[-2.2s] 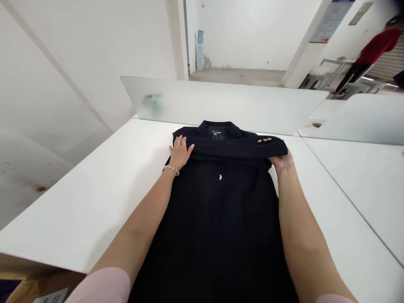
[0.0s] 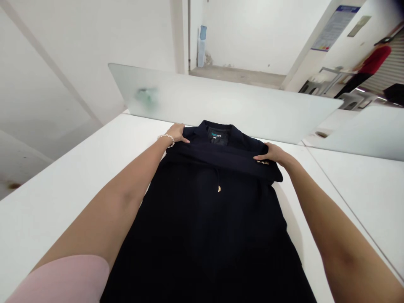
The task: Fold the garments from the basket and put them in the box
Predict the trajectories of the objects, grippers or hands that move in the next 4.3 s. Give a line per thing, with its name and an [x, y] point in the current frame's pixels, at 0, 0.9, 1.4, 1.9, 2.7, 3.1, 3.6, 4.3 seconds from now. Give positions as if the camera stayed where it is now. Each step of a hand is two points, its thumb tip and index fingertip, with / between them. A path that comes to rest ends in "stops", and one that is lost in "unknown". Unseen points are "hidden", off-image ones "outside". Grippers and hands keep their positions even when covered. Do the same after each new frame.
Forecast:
navy blazer: [215, 210] [228, 171] [218, 258] [220, 258] [222, 262] [224, 265] [196, 244] [141, 293]
left hand: [188, 143]/[184, 130] [181, 127]/[158, 106] [109, 275]/[135, 252] [121, 226]/[127, 212] [134, 232]/[139, 216] [165, 252]/[163, 222] [161, 258]/[157, 218] [106, 295]/[110, 224]
right hand: [253, 158]/[258, 150] [286, 160]/[304, 152] [316, 288]/[306, 270] [335, 296]/[327, 266] [324, 284]/[331, 286] outside/[271, 251] outside/[162, 271] outside/[221, 289]

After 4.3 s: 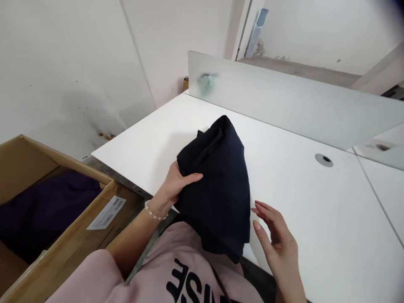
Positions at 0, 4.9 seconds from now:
left hand: [206, 175]/[198, 152] [259, 219]/[263, 222]

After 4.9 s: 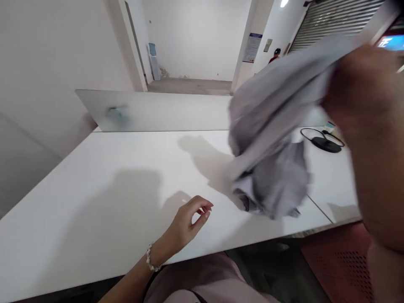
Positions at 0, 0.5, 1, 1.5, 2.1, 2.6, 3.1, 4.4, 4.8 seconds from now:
light grey button-up shirt: hidden [216, 168] [221, 163] [204, 183] [204, 190] [204, 192] [202, 191] [203, 196] [200, 197]
left hand: [208, 211]/[213, 210] [206, 186]/[209, 188] [209, 166]/[206, 161] [160, 209]/[159, 210] [175, 179]/[176, 171] [189, 173]/[185, 181] [104, 154]/[104, 164] [171, 178]/[171, 179] [173, 160]/[172, 162]

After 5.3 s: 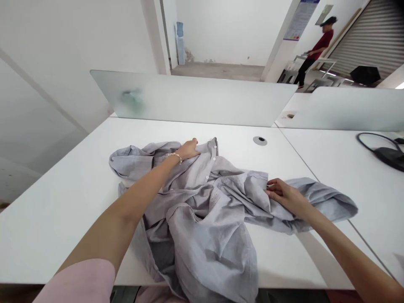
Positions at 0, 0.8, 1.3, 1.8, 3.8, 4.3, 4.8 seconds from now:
light grey button-up shirt: [208, 210] [202, 209] [199, 208] [197, 211] hidden hidden [214, 181]
left hand: [199, 154]/[198, 149] [158, 168]/[174, 158] [171, 169]/[176, 167] [153, 179]/[173, 178] unknown
right hand: [263, 191]/[263, 189] [268, 181]/[252, 169] [270, 189]/[257, 177] [279, 196]/[274, 190] unknown

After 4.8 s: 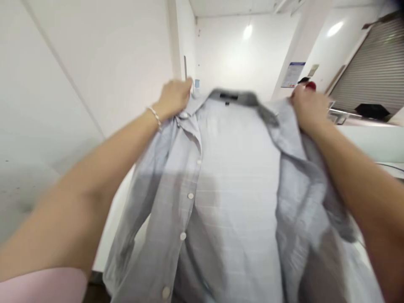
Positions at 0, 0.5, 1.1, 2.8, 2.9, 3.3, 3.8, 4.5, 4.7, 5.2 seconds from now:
light grey button-up shirt: [234, 206] [234, 235] [241, 240] [246, 225] [236, 239] [237, 235] [239, 230] [237, 216] [233, 215] [232, 212]
left hand: [187, 92]/[189, 85] [219, 161]/[218, 158] [218, 157]/[219, 155] [230, 149]/[232, 149] [230, 149]/[230, 147] [240, 169]/[237, 162] [239, 162]/[237, 158] [235, 158]/[231, 160] [234, 165]/[230, 160] [232, 165]/[230, 157]

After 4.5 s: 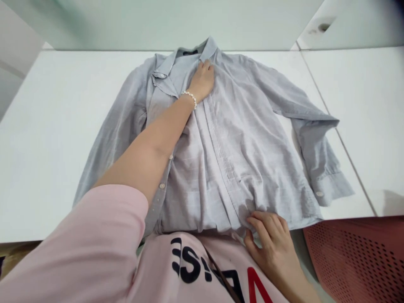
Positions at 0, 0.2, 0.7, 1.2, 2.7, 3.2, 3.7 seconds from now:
light grey button-up shirt: [211, 143] [208, 143] [206, 140] [209, 141] [213, 152] [213, 155] hidden
left hand: [217, 70]/[212, 72] [215, 81]/[211, 73] stops
right hand: [251, 227]/[248, 222] [258, 229]/[252, 228] [239, 238]/[237, 235] [241, 225]/[234, 205] outside unknown

